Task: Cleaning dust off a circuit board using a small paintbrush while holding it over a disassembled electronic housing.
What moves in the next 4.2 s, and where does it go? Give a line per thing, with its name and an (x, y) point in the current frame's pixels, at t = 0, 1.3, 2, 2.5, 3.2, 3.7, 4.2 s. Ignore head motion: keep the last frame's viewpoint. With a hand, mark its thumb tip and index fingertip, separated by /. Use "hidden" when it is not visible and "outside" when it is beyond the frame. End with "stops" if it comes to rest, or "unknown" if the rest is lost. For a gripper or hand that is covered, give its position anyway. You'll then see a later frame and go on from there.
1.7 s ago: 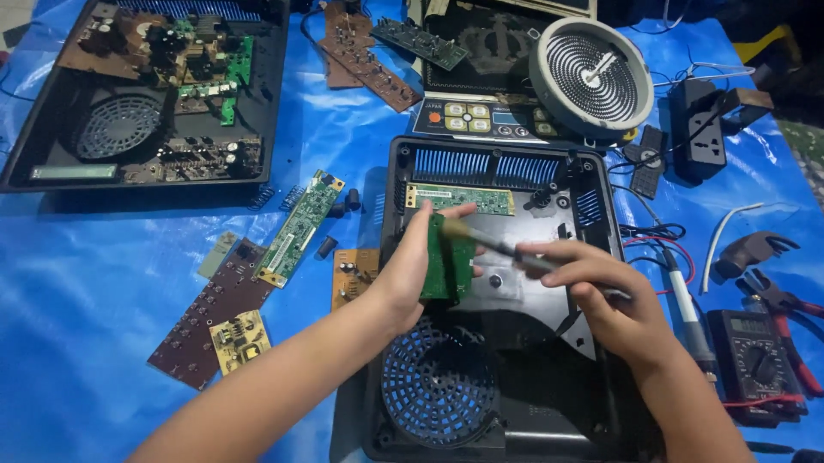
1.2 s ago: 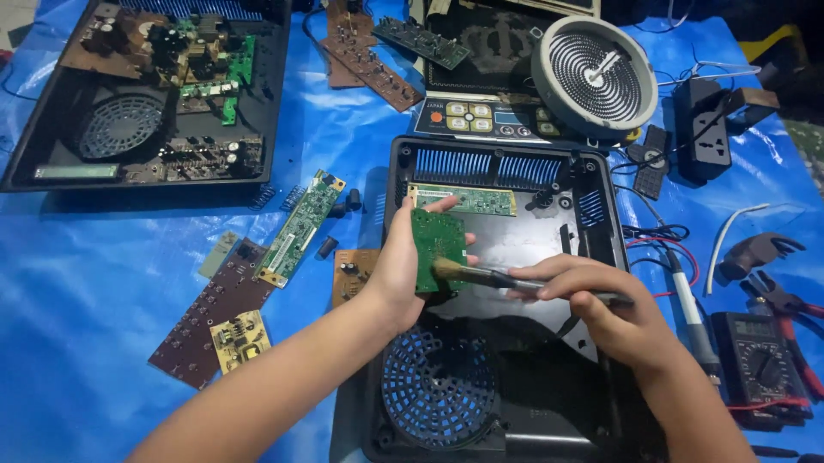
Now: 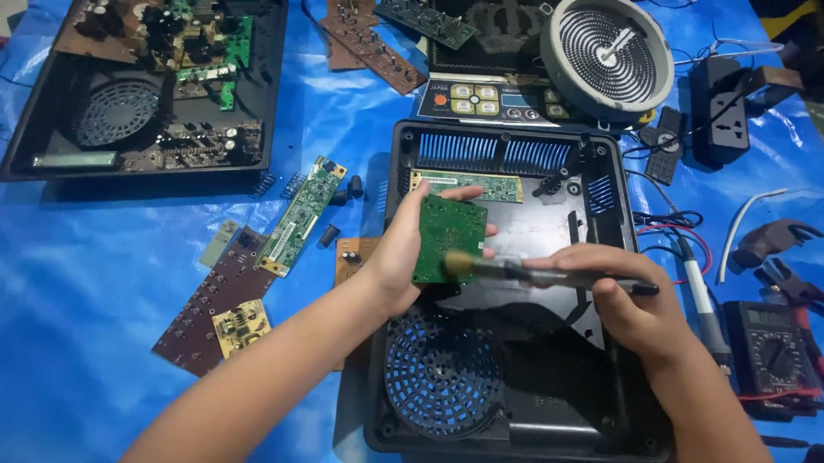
small paintbrush: (547, 275) (530, 258) (531, 277) (543, 289) (522, 311) (558, 254) (565, 243)
right hand: (599, 285)/(560, 268) (576, 305)/(540, 297) (576, 299)/(542, 301) (584, 285)/(553, 311) (562, 316)/(527, 317) (608, 275)/(603, 227) (596, 262)/(588, 215)

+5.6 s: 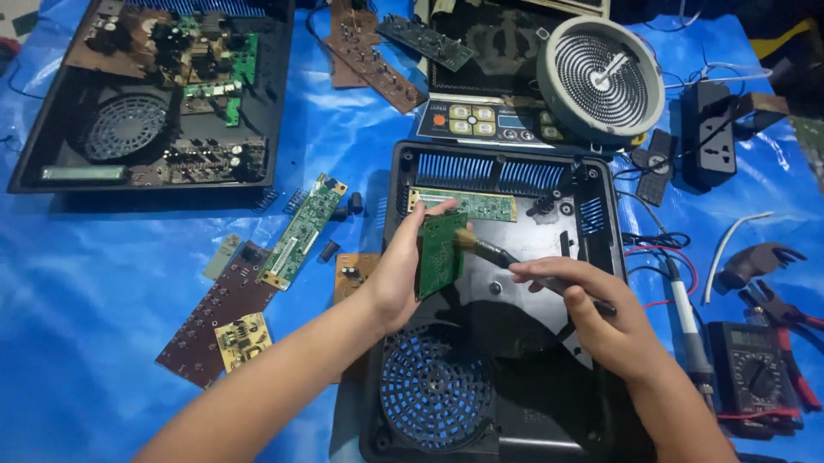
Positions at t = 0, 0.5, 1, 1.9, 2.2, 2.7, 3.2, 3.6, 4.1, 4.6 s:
square green circuit board: (440, 253) (440, 249) (441, 252) (438, 254) (436, 255) (439, 256) (437, 255) (438, 254) (441, 256) (450, 272)
small paintbrush: (534, 274) (530, 268) (537, 297) (545, 300) (535, 266) (542, 269) (534, 275) (529, 299) (539, 289) (542, 276)
left hand: (419, 205)/(459, 198) (419, 201)/(459, 194) (414, 202)/(453, 199) (406, 205)/(454, 208) (403, 202)/(452, 206) (408, 203)/(457, 208) (405, 201)/(455, 207) (407, 200)/(453, 205) (415, 203)/(460, 205) (428, 208)/(472, 204)
right hand: (566, 291)/(523, 272) (562, 296)/(522, 283) (561, 294)/(543, 329) (586, 297)/(541, 308) (563, 296)/(535, 282) (543, 292)/(546, 282) (543, 293)/(535, 291) (541, 314)/(531, 311) (544, 298)/(535, 295) (569, 316)/(557, 318)

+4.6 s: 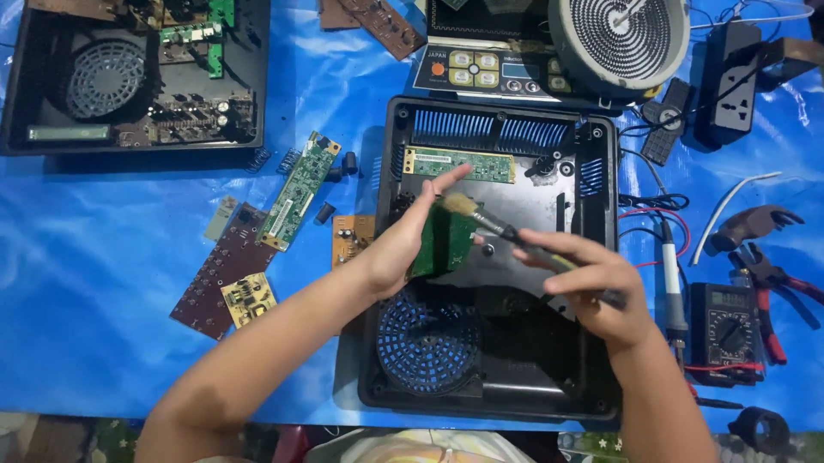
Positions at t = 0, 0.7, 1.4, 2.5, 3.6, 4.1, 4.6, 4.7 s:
square green circuit board: (443, 239) (439, 225) (449, 228) (458, 233) (498, 246) (476, 229) (467, 225) (463, 224)
small paintbrush: (530, 248) (550, 246) (567, 242) (563, 262) (566, 261) (612, 234) (533, 263) (527, 259)
left hand: (422, 177)/(468, 170) (403, 168)/(454, 158) (428, 176)/(470, 158) (438, 198)/(455, 161) (487, 240)/(493, 237) (468, 237)/(466, 190) (468, 249)/(461, 198) (473, 249)/(461, 198)
right hand: (552, 286)/(541, 289) (580, 269)/(570, 250) (604, 246)/(589, 237) (602, 247)/(590, 240) (533, 247)/(532, 231) (665, 271)/(676, 240) (554, 284)/(529, 271) (542, 283)/(517, 271)

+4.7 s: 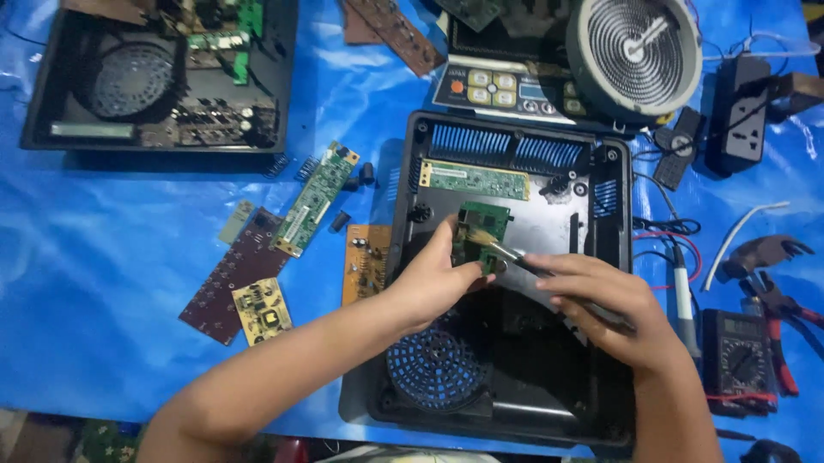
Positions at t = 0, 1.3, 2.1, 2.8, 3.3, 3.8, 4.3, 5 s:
square green circuit board: (480, 239) (480, 240) (481, 234) (463, 209) (474, 217) (474, 217) (480, 229) (474, 222)
small paintbrush: (547, 277) (544, 266) (545, 297) (534, 292) (553, 284) (578, 280) (558, 261) (569, 265)
left hand: (491, 265)/(478, 214) (493, 267)/(489, 226) (466, 212)/(459, 212) (450, 208)/(441, 201) (449, 207)/(443, 203) (463, 212)/(442, 206) (471, 214)/(489, 203) (459, 211)/(461, 197)
right hand: (561, 301)/(537, 289) (556, 282)/(530, 274) (570, 303)/(541, 308) (546, 314)/(521, 314) (574, 289)/(544, 284) (585, 276)/(570, 261) (565, 293)/(545, 282) (594, 279)/(554, 268)

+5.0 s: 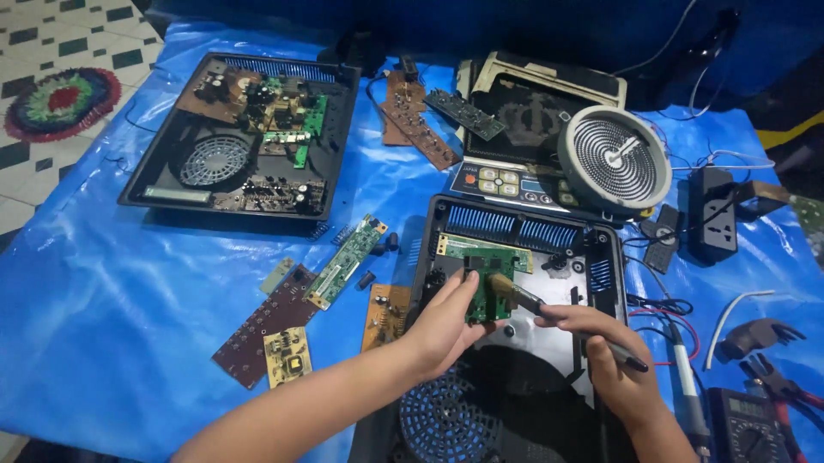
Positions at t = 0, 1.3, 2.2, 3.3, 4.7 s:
square green circuit board: (485, 286) (491, 296) (499, 301) (479, 271) (478, 274)
small paintbrush: (568, 323) (545, 332) (585, 315) (585, 305) (541, 338)
left hand: (473, 273)/(474, 265) (474, 279)/(499, 289) (485, 273)/(501, 292) (470, 261)/(480, 246) (463, 259)/(464, 246)
right hand: (590, 334)/(556, 327) (554, 352)/(528, 357) (623, 330)/(610, 299) (601, 313)/(580, 298) (556, 366)/(532, 362)

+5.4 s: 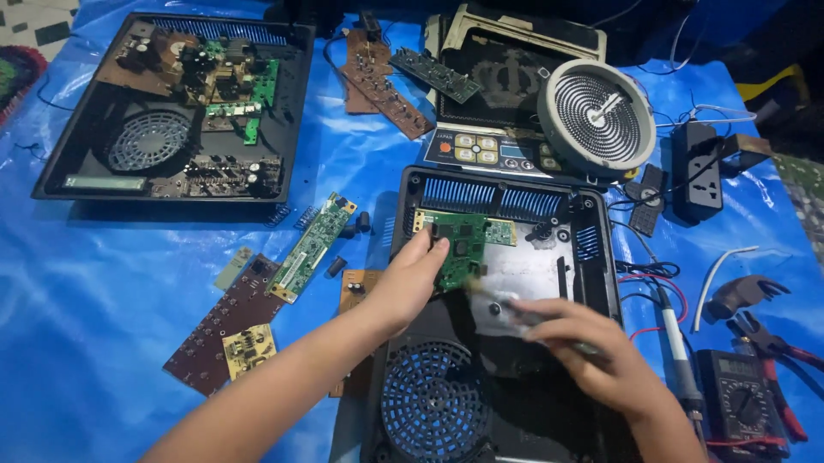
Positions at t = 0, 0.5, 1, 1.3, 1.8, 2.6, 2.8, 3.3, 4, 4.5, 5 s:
square green circuit board: (457, 251) (474, 268) (472, 277) (475, 284) (480, 286) (473, 259) (472, 260) (464, 248) (472, 260) (484, 280) (482, 283)
small paintbrush: (537, 322) (536, 323) (536, 315) (547, 319) (532, 339) (520, 334) (529, 331) (571, 310) (562, 291) (568, 303) (559, 307)
left hand: (444, 238)/(434, 221) (459, 248)/(450, 237) (465, 249)/(457, 238) (473, 256)/(487, 266) (465, 252)/(476, 252) (453, 236)/(444, 225) (450, 234)/(443, 225) (442, 231)/(432, 220) (454, 238)/(446, 220) (476, 262)/(463, 236) (476, 264)/(463, 238)
right hand: (548, 341)/(524, 343) (558, 352)/(528, 347) (550, 344)/(522, 340) (560, 344)/(534, 343) (553, 372)/(518, 356) (538, 372)/(500, 344) (555, 365)/(513, 341) (594, 318)/(566, 318) (588, 332)/(554, 342) (602, 326)/(566, 314) (598, 350)/(561, 337)

